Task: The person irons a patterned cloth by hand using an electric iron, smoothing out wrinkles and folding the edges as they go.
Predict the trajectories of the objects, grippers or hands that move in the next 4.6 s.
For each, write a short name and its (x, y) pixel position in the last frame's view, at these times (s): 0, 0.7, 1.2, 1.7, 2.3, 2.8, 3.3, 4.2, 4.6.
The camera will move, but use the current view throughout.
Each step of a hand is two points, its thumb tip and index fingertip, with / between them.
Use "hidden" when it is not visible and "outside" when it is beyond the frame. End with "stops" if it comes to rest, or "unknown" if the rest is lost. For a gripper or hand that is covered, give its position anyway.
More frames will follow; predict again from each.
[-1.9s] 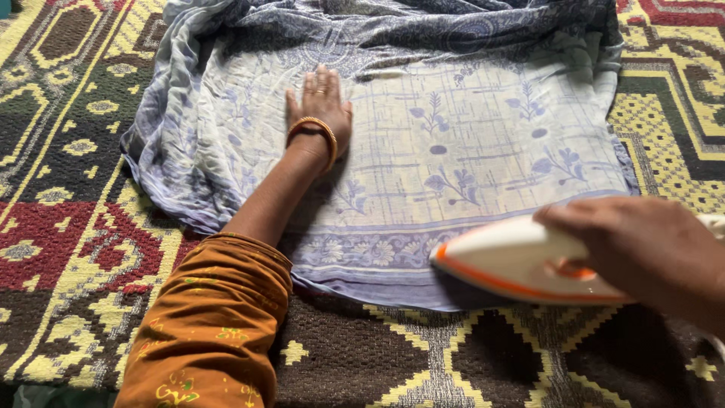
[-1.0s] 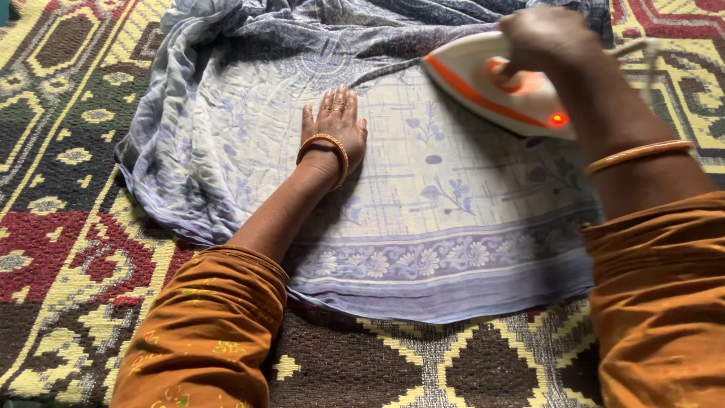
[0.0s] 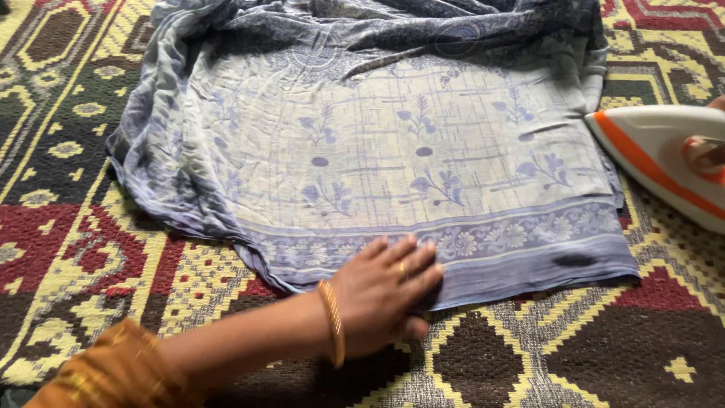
white and orange electric iron: (685, 159) outside stops
blue and white floral cloth: (368, 147) (369, 149) (413, 129) (430, 144) (426, 149) (377, 141) (368, 152) (372, 146) (378, 142)
left hand: (425, 325)/(436, 260) (394, 305)/(390, 300) (565, 333)/(554, 327) (585, 292)/(566, 283) (347, 215)/(351, 209) unknown
right hand: (633, 172)/(640, 152) (388, 57)/(392, 57) (561, 49)/(568, 51) (584, 297)/(569, 257) (563, 308)/(561, 299) (584, 315)/(587, 308) (646, 300)/(637, 294) (569, 64)/(571, 74) (570, 63)/(590, 35)

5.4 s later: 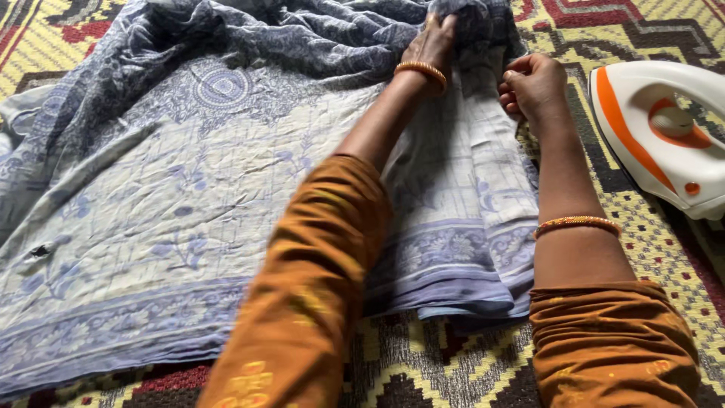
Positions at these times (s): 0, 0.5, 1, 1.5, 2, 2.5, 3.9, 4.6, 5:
blue and white floral cloth: (278, 176) (262, 184) (255, 191) (243, 197) (259, 182) (276, 175) (254, 192) (228, 203) (223, 213)
left hand: (438, 50)/(450, 24) outside (358, 277)/(372, 255) (342, 255)/(352, 208) (271, 87)/(263, 62) (252, 69)/(258, 63) (237, 174)/(211, 137) (234, 323)/(235, 275) (200, 365)/(207, 345)
right hand: (509, 71)/(508, 69) (461, 90)/(472, 74) (442, 283)/(432, 292) (463, 342)/(442, 351) (457, 334)/(446, 343) (409, 82)/(401, 80) (390, 138)/(425, 102) (471, 237)/(479, 213) (488, 346)/(487, 328)

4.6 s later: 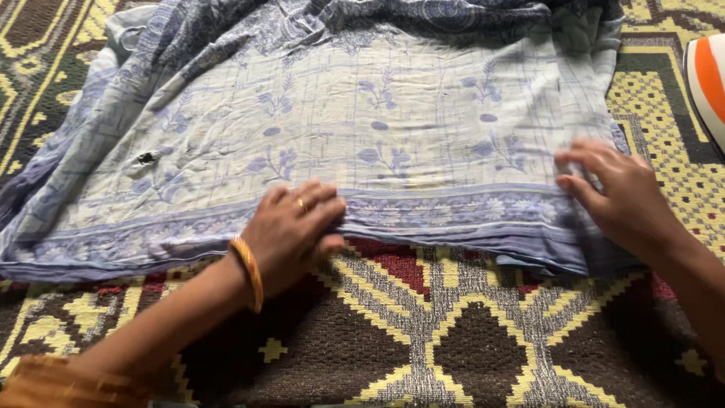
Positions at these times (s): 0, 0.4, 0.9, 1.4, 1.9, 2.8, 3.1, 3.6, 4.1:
white and orange electric iron: (709, 88) (709, 88) (709, 88) (709, 88) (709, 88) (709, 88) (709, 88) outside (611, 155)
left hand: (337, 234)/(337, 193) (317, 259)/(324, 243) (313, 287)/(341, 265) (378, 271)/(395, 223) (389, 297)/(426, 240) (278, 191)/(248, 150) (423, 260)/(427, 231) (425, 259)/(441, 243) (443, 264)/(460, 240)
right hand: (559, 184)/(566, 164) (567, 284)/(568, 268) (567, 279)/(553, 264) (470, 262)/(449, 199) (474, 280)/(437, 241) (613, 170)/(645, 132) (652, 33)/outside (601, 39)/(611, 6) (596, 129)/(587, 90)

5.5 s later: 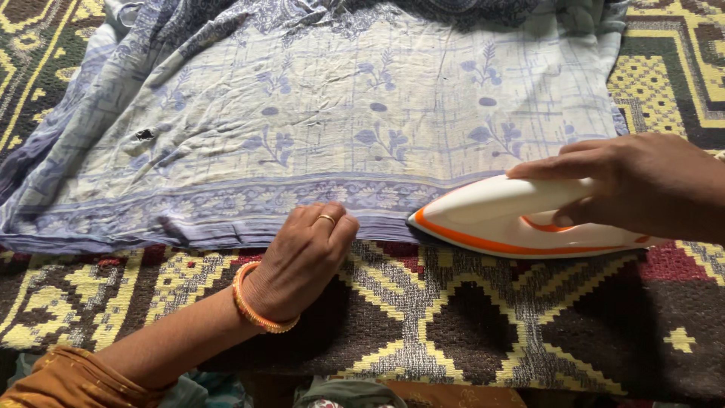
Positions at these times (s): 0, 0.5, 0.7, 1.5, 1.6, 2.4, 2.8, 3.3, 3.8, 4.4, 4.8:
white and orange electric iron: (532, 221) (496, 230) (467, 235) (505, 230) (507, 232) (515, 233) (464, 241) (419, 239) (500, 232) (371, 210) (366, 203)
left hand: (344, 236)/(346, 225) (321, 254)/(323, 248) (308, 257)/(312, 247) (272, 238)/(268, 242) (265, 242)/(259, 247) (223, 242)/(220, 244) (179, 264)/(193, 245) (158, 274)/(181, 249) (162, 286)/(176, 266) (157, 287)/(156, 281) (150, 289)/(158, 280)
right hand: (563, 226)/(522, 187) (516, 239)/(477, 200) (489, 245)/(450, 200) (517, 234)/(479, 197) (517, 238)/(475, 198) (535, 243)/(489, 199) (495, 253)/(457, 213) (447, 252)/(407, 215) (544, 256)/(484, 211) (381, 227)/(348, 191) (379, 219)/(347, 181)

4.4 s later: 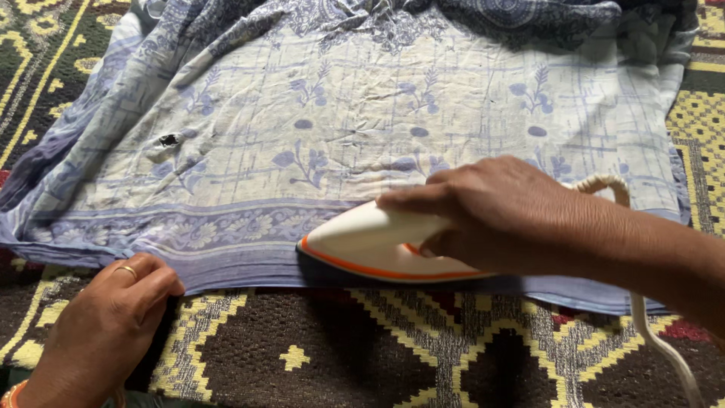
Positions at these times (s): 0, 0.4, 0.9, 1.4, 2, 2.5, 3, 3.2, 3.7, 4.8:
white and orange electric iron: (406, 243) (402, 236) (482, 102) (550, 159) (624, 99) (650, 219) (638, 57) (633, 77) (573, 42) (476, 50)
blue and white floral cloth: (362, 136) (361, 135) (356, 131) (359, 124) (374, 115) (375, 108) (370, 111) (370, 111) (360, 107) (360, 107)
left hand: (172, 299)/(171, 293) (164, 302)/(173, 292) (194, 218)/(210, 213) (404, 100)/(405, 66) (391, 46)/(386, 18) (390, 44)/(385, 16) outside outside (431, 94)/(429, 55) (349, 84)/(347, 51)
right hand: (415, 261)/(379, 217) (412, 252)/(379, 206) (469, 91)/(458, 39) (546, 145)/(537, 107) (622, 81)/(625, 40) (637, 208)/(652, 171) (624, 55)/(652, 10) (631, 78)/(637, 26) (568, 38)/outside (477, 51)/outside

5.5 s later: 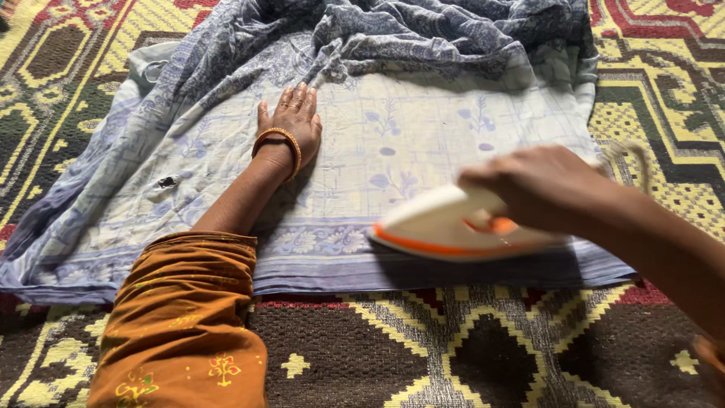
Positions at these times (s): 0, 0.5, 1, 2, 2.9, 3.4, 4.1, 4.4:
white and orange electric iron: (476, 223) (568, 151) (553, 109) (538, 119) (502, 98) (527, 241) (461, 128) (479, 253)
left hand: (315, 118)/(310, 88) (421, 172)/(418, 136) (410, 159)/(407, 124) (393, 149)/(388, 115) (348, 143)/(342, 111) (341, 143)/(330, 111) (331, 138)/(323, 106) (327, 136)/(321, 104)
right hand: (477, 215)/(472, 196) (577, 142)/(578, 112) (548, 105)/(557, 71) (535, 91)/(532, 49) (499, 64)/(496, 24) (519, 214)/(519, 157) (453, 100)/(449, 58) (463, 225)/(457, 165)

